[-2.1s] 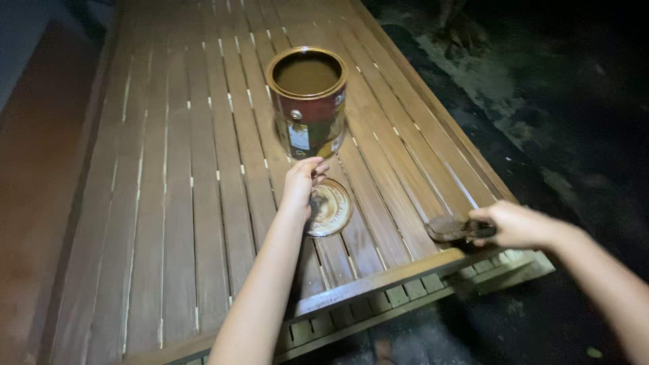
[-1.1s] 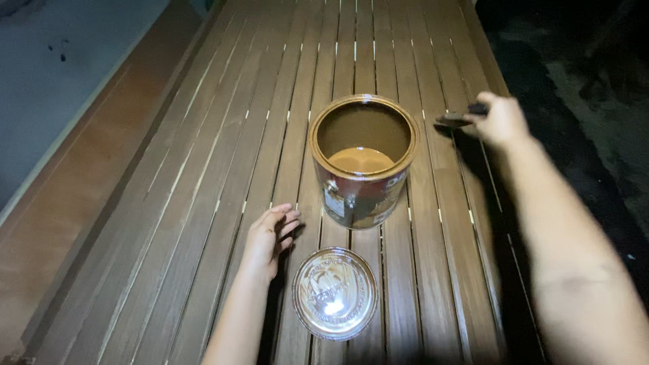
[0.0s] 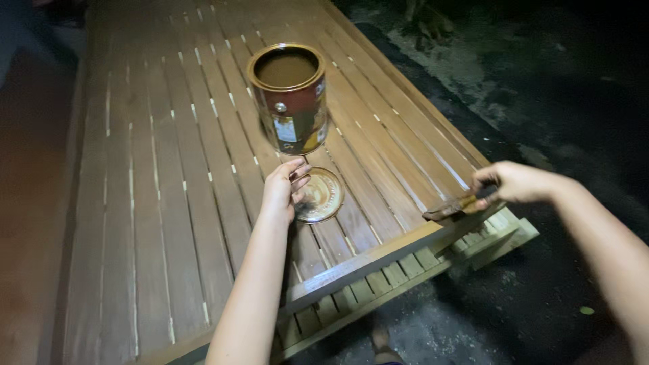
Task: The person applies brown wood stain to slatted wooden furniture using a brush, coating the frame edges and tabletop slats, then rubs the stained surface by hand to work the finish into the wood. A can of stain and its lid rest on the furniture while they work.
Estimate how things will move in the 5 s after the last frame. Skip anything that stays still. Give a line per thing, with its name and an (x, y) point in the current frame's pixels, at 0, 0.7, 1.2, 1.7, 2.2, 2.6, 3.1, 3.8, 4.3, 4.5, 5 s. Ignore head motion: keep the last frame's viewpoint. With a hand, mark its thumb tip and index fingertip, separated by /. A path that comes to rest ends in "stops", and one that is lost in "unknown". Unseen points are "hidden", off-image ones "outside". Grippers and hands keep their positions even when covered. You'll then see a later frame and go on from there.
paintbrush with yellow and black handle: (461, 205) (368, 125) (331, 117) (403, 179) (426, 194) (378, 148) (295, 35) (290, 47) (317, 62) (321, 37) (323, 46)
left hand: (293, 164)/(301, 161) (239, 168)/(245, 165) (227, 172)/(234, 167) (249, 174)/(258, 171) (256, 171)/(264, 168) (226, 174)/(233, 171) (198, 174)/(205, 169) (155, 193)/(164, 185) (178, 173)/(187, 167) (176, 175)/(185, 170) (162, 187)/(170, 179)
right hand: (476, 209)/(480, 202) (364, 116)/(365, 110) (336, 120)/(336, 112) (413, 194)/(414, 184) (430, 187)/(431, 183) (375, 137)/(375, 132) (307, 19)/(309, 15) (294, 25)/(305, 30) (330, 39)/(338, 42) (337, 24)/(344, 24) (344, 39)/(350, 39)

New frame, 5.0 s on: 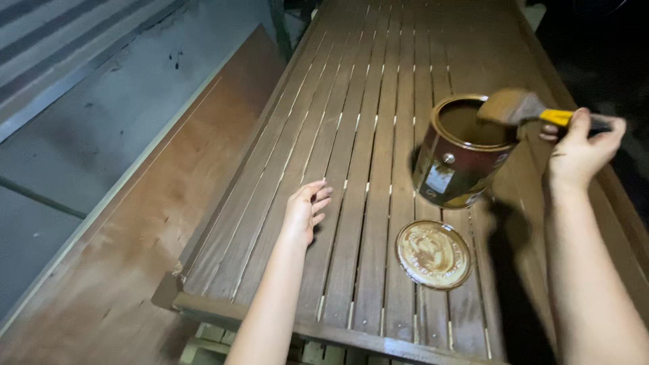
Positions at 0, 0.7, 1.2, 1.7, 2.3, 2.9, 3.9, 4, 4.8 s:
paintbrush with yellow and black handle: (545, 115) (531, 168) (376, 195) (358, 182) (344, 196) (317, 215) (270, 352) (267, 361) (311, 196)
left hand: (315, 187)/(324, 181) (274, 184)/(284, 180) (244, 194)/(252, 189) (219, 195)/(228, 191) (219, 186)/(231, 183) (230, 201)/(243, 200) (293, 209)/(306, 212) (295, 209)/(308, 213) (293, 144)/(303, 147)
right hand: (581, 117)/(589, 119) (585, 198)/(551, 188) (422, 194)/(404, 196) (396, 175)/(382, 179) (375, 189)/(370, 194) (321, 195)/(325, 204) (276, 346)/(277, 353) (275, 349)/(277, 361) (307, 166)/(321, 175)

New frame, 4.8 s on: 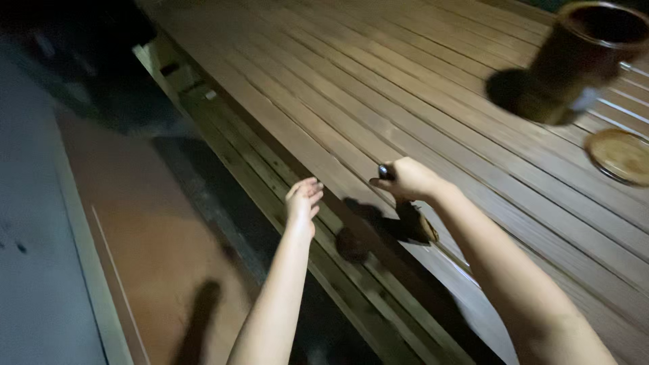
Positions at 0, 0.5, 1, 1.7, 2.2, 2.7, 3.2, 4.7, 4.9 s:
paintbrush with yellow and black handle: (405, 206) (388, 165) (454, 214) (320, 119) (351, 163) (327, 139) (554, 352) (357, 147) (387, 178)
left hand: (307, 185)/(315, 180) (302, 164)/(307, 159) (307, 152)/(310, 146) (273, 114)/(276, 112) (284, 115)/(289, 112) (288, 117)/(294, 113) (374, 147)/(380, 142) (320, 95)/(327, 91) (333, 100)/(340, 96)
right hand: (370, 184)/(389, 181) (380, 154)/(388, 161) (439, 194)/(446, 201) (319, 106)/(320, 109) (329, 147)/(335, 140) (322, 133)/(335, 130) (575, 343)/(596, 359) (360, 137)/(363, 144) (401, 166)/(405, 173)

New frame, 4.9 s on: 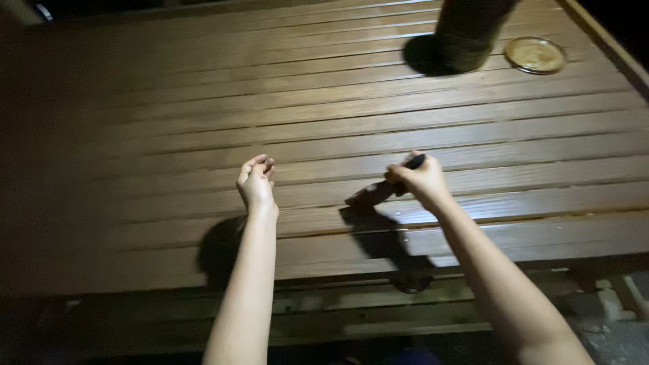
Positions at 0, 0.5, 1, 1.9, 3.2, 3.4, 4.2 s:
paintbrush with yellow and black handle: (386, 186) (575, 180) (481, 184) (475, 160) (409, 163) (385, 164) (330, 169)
left hand: (263, 165)/(265, 156) (314, 155)/(315, 146) (319, 155)/(321, 147) (327, 154)/(327, 146) (334, 155)/(337, 149) (322, 155)/(324, 148) (281, 169)/(284, 162)
right hand: (391, 166)/(396, 169) (565, 159)/(590, 149) (487, 167)/(497, 166) (490, 138)/(496, 140) (404, 158)/(415, 150) (383, 143)/(392, 144) (324, 162)/(337, 156)

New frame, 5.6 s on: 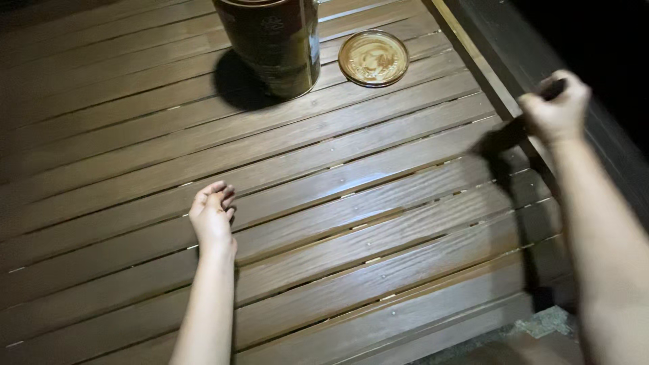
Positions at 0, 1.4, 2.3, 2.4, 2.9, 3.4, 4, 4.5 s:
paintbrush with yellow and black handle: (517, 126) (538, 153) (534, 132) (538, 125) (479, 132) (480, 135) (478, 135) (474, 140)
left hand: (219, 192)/(221, 184) (240, 185)/(242, 176) (234, 187)/(236, 179) (232, 187)/(236, 178) (230, 188)/(231, 180) (234, 187)/(234, 179) (242, 185)/(245, 177) (230, 187)/(234, 178)
right hand: (528, 97)/(541, 99) (552, 130)/(566, 131) (539, 108)/(553, 110) (541, 108)/(558, 115) (472, 116)/(481, 113) (492, 122)/(495, 111) (468, 144)/(469, 126) (433, 160)/(437, 150)

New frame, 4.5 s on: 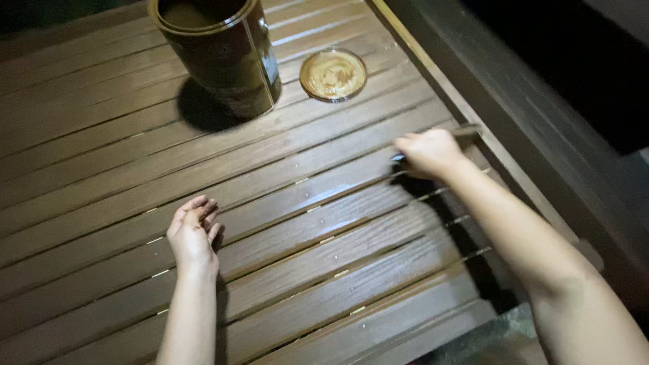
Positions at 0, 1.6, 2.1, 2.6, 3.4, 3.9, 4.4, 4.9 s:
paintbrush with yellow and black handle: (438, 145) (341, 178) (51, 300) (145, 282) (146, 288) (122, 321) (373, 201) (171, 274)
left hand: (199, 208)/(203, 199) (137, 227)/(137, 219) outside outside/(1, 307) outside outside (31, 318)/(33, 302) outside
right hand: (401, 167)/(404, 157) (306, 176)/(324, 169) (37, 290)/(57, 280) (130, 285)/(136, 272) (135, 294)/(137, 280) (130, 315)/(133, 307) (339, 200)/(346, 193) (156, 281)/(170, 266)

